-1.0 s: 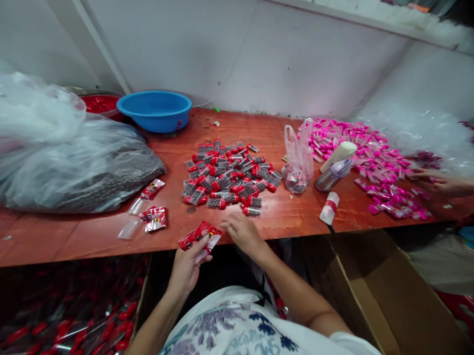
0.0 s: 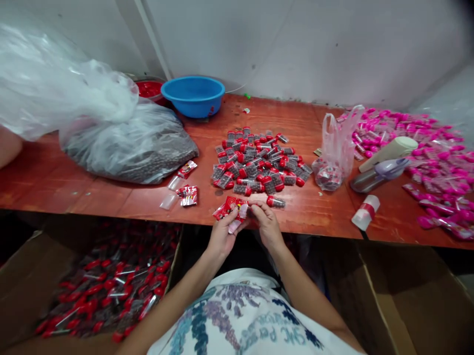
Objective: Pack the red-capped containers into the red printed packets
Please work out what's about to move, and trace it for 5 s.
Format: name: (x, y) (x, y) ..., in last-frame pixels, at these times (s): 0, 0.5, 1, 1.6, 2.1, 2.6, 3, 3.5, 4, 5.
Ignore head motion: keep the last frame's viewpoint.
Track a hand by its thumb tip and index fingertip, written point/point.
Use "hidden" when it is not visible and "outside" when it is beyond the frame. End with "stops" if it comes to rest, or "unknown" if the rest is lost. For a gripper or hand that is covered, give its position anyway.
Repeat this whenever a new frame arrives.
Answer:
stack of red printed packets: (230, 210) (216, 215) (216, 217) (214, 211) (213, 210) (214, 211) (218, 210) (222, 210) (222, 210) (223, 215)
red-capped container: (254, 213) (247, 219) (241, 219) (236, 218) (238, 218) (239, 216) (241, 218) (241, 217) (238, 214) (253, 205)
left hand: (239, 210)/(239, 207) (229, 212)/(225, 210) (226, 211)/(224, 210) (229, 212)/(226, 212) (230, 214)/(224, 210) (225, 209)/(225, 206) (238, 217)/(233, 212) (240, 218)/(235, 214) (240, 219)/(236, 213) (234, 215)/(231, 210)
right hand: (254, 207)/(250, 203) (245, 215)/(244, 207) (238, 222)/(238, 211) (233, 224)/(236, 208) (235, 223)/(234, 214) (242, 221)/(239, 209) (240, 226)/(242, 212) (243, 226)/(246, 215) (241, 223)/(243, 211) (241, 220)/(241, 210)

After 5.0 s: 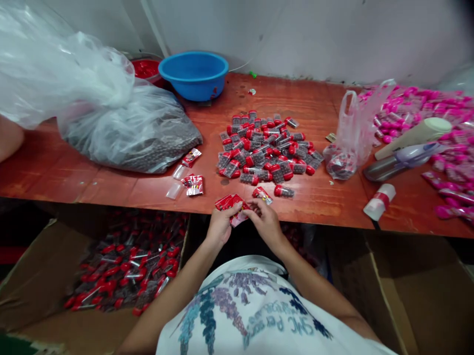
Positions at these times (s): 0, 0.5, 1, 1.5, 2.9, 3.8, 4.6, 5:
stack of red printed packets: (230, 205) (228, 202) (225, 204) (226, 205) (223, 200) stops
red-capped container: (284, 191) (283, 192) (248, 204) (253, 202) (243, 204) stops
left hand: (242, 205)/(238, 200) (238, 200)/(235, 197) (235, 197)/(233, 195) (235, 197)/(234, 194) (244, 205)/(238, 201) (242, 203)/(237, 202) (241, 201)/(235, 202) (246, 202)/(239, 203)
right hand: (249, 210)/(248, 199) (284, 195)/(282, 186) (255, 210)/(250, 201) (256, 207)/(253, 198) (250, 213)/(244, 200) (249, 207)/(248, 204) (247, 214)/(246, 196) (249, 215)/(248, 197)

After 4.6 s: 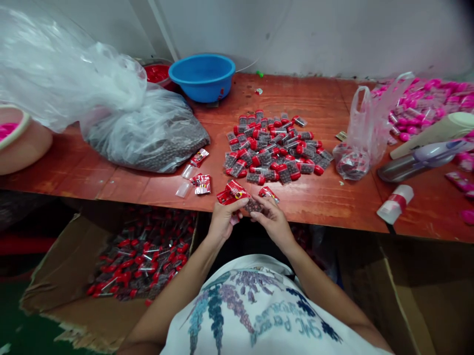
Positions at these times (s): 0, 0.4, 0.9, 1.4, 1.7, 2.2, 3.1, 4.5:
stack of red printed packets: (229, 195) (230, 197) (236, 201) (237, 204) (232, 199) (222, 196) (217, 192) (229, 193)
red-capped container: (248, 200) (249, 204) (253, 202) (289, 195) (288, 191) stops
red-capped container: (256, 178) (256, 178) (256, 178) (256, 178) (256, 178) (250, 178) (242, 198) (247, 199)
left hand: (247, 200)/(242, 201) (252, 201)/(245, 202) (255, 205)/(250, 207) (249, 205)/(246, 196) (242, 199)/(238, 195) (232, 192)/(228, 190) (231, 186)/(225, 186) (249, 201)/(243, 199)
right hand: (253, 213)/(252, 196) (255, 214)/(254, 197) (254, 213)/(253, 202) (280, 204)/(283, 194) (248, 203)/(240, 193) (242, 184)/(251, 179) (246, 207)/(241, 192) (253, 207)/(252, 192)

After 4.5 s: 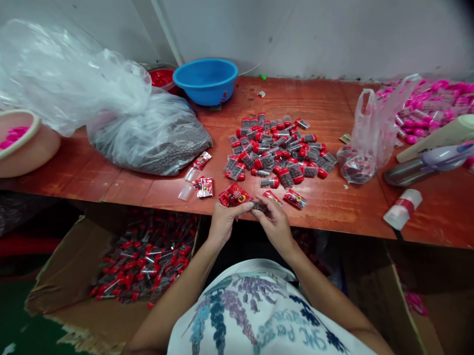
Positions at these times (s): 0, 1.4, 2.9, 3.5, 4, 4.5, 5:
stack of red printed packets: (232, 196) (235, 203) (225, 199) (221, 195) (222, 191) (227, 192) (235, 194)
red-capped container: (250, 203) hidden hidden (273, 200) stops
red-capped container: (270, 182) (270, 182) (252, 196) (246, 199) (247, 199) (247, 199) (249, 196)
left hand: (252, 205)/(246, 202) (245, 200)/(240, 196) (230, 188)/(229, 188) (232, 187)/(229, 188) (242, 195)/(234, 192) (245, 199)/(239, 195) (252, 203)/(247, 198)
right hand: (256, 211)/(255, 196) (258, 195)/(252, 189) (253, 205)/(252, 192) (249, 208)/(248, 194) (252, 209)/(250, 197) (256, 207)/(253, 196) (258, 207)/(256, 197)

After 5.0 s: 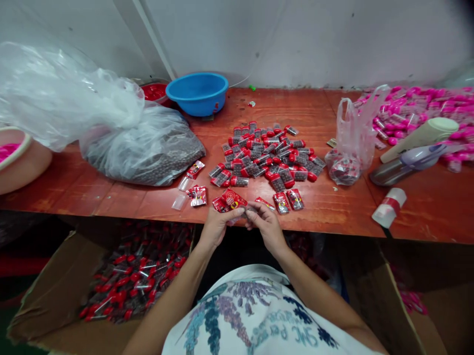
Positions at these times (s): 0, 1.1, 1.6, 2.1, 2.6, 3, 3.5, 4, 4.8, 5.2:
stack of red printed packets: (227, 202) (234, 212) (215, 209) (208, 214) (215, 209) (217, 209) (216, 209) (215, 204) (218, 203) (223, 202)
red-capped container: (240, 203) hidden hidden hidden (261, 206) stops
red-capped container: (239, 181) (239, 181) (239, 181) (235, 196) (239, 207) (240, 208) (241, 210) (233, 209) (236, 209) (236, 206)
left hand: (243, 210)/(239, 205) (246, 211)/(242, 204) (225, 204)/(221, 204) (214, 203)/(211, 204) (223, 199)/(220, 201) (226, 199)/(222, 200) (227, 200)/(224, 201) (232, 205)/(227, 204) (236, 209)/(232, 206) (241, 208)/(237, 205)
right hand: (249, 214)/(247, 204) (275, 209)/(279, 199) (237, 198)/(230, 194) (234, 201)/(232, 192) (239, 215)/(237, 202) (241, 216)/(238, 203) (241, 216)/(239, 203) (241, 218)/(238, 206) (243, 215)/(242, 207) (245, 213)/(244, 202)

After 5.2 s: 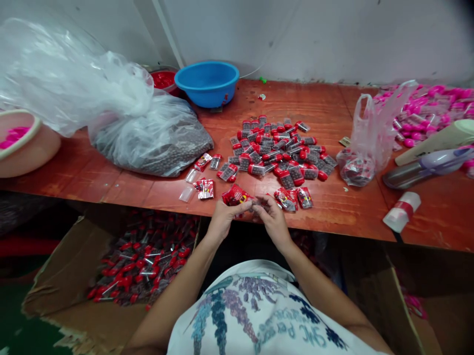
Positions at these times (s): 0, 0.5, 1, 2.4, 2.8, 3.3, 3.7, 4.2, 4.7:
red-capped container: (246, 200) (256, 201) (270, 197) (266, 194) stops
red-capped container: (257, 170) (257, 170) (257, 170) (255, 206) stops
left hand: (251, 203)/(248, 199) (254, 207)/(252, 200) (248, 203)/(245, 200) (239, 197)/(235, 197) (238, 194)/(236, 196) (238, 194)/(236, 195) (243, 198)/(239, 195) (237, 194)/(233, 195) (243, 198)/(238, 195)
right hand: (255, 208)/(254, 197) (254, 214)/(254, 193) (275, 201)/(275, 190) (254, 212)/(256, 206) (255, 209)/(257, 203) (254, 209)/(255, 204) (256, 209)/(258, 202) (253, 212)/(255, 205) (254, 213)/(252, 203)

